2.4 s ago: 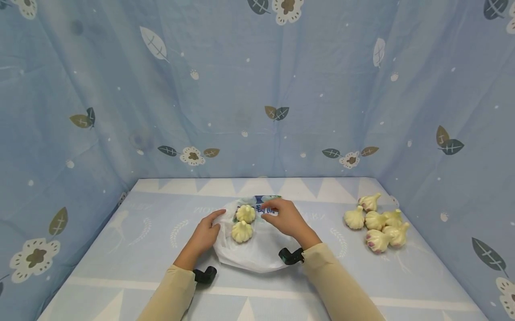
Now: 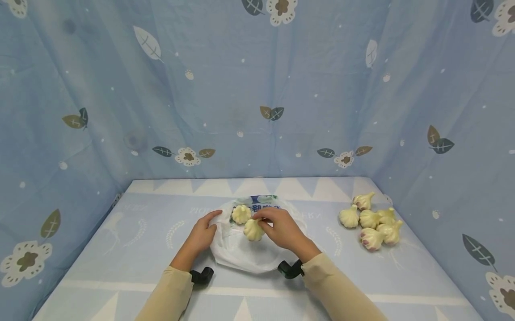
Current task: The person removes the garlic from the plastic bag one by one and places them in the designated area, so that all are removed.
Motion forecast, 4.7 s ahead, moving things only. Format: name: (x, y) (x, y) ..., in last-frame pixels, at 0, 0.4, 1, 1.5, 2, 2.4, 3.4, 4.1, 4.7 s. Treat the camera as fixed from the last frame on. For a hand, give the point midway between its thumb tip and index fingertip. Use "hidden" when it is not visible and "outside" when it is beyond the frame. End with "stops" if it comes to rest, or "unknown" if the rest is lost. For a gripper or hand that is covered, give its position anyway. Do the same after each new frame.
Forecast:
white garlic bulb: (253, 230) (264, 226) (287, 222) (307, 220) (322, 220) (332, 222) (348, 233) (354, 233) (355, 232)
right hand: (254, 221) (265, 218) (289, 214) (309, 212) (324, 212) (334, 215) (349, 224) (355, 224) (355, 224)

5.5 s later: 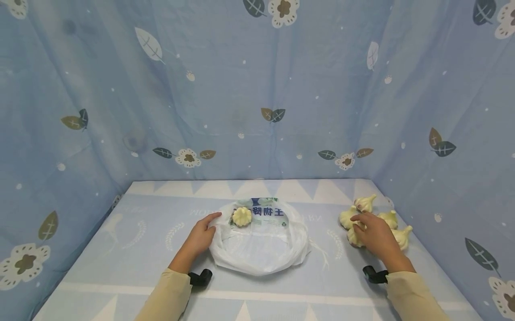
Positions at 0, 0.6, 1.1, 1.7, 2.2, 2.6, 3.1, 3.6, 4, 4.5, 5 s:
right hand: (351, 224) (331, 212) (311, 206) (292, 197) (279, 197) (267, 200) (251, 205) (237, 212) (233, 214) (237, 212) (244, 207)

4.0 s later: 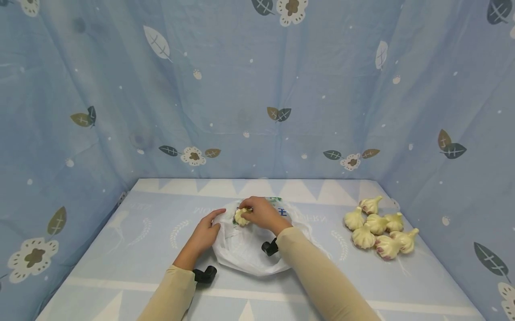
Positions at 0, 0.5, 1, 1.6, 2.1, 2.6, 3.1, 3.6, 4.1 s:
white garlic bulb: (242, 217) (245, 216) (250, 214) (268, 199) (286, 188) (306, 184) (323, 186) (335, 190) hidden
right hand: (238, 213) (241, 211) (249, 206) (268, 190) (287, 181) (307, 176) (323, 178) (336, 182) unknown

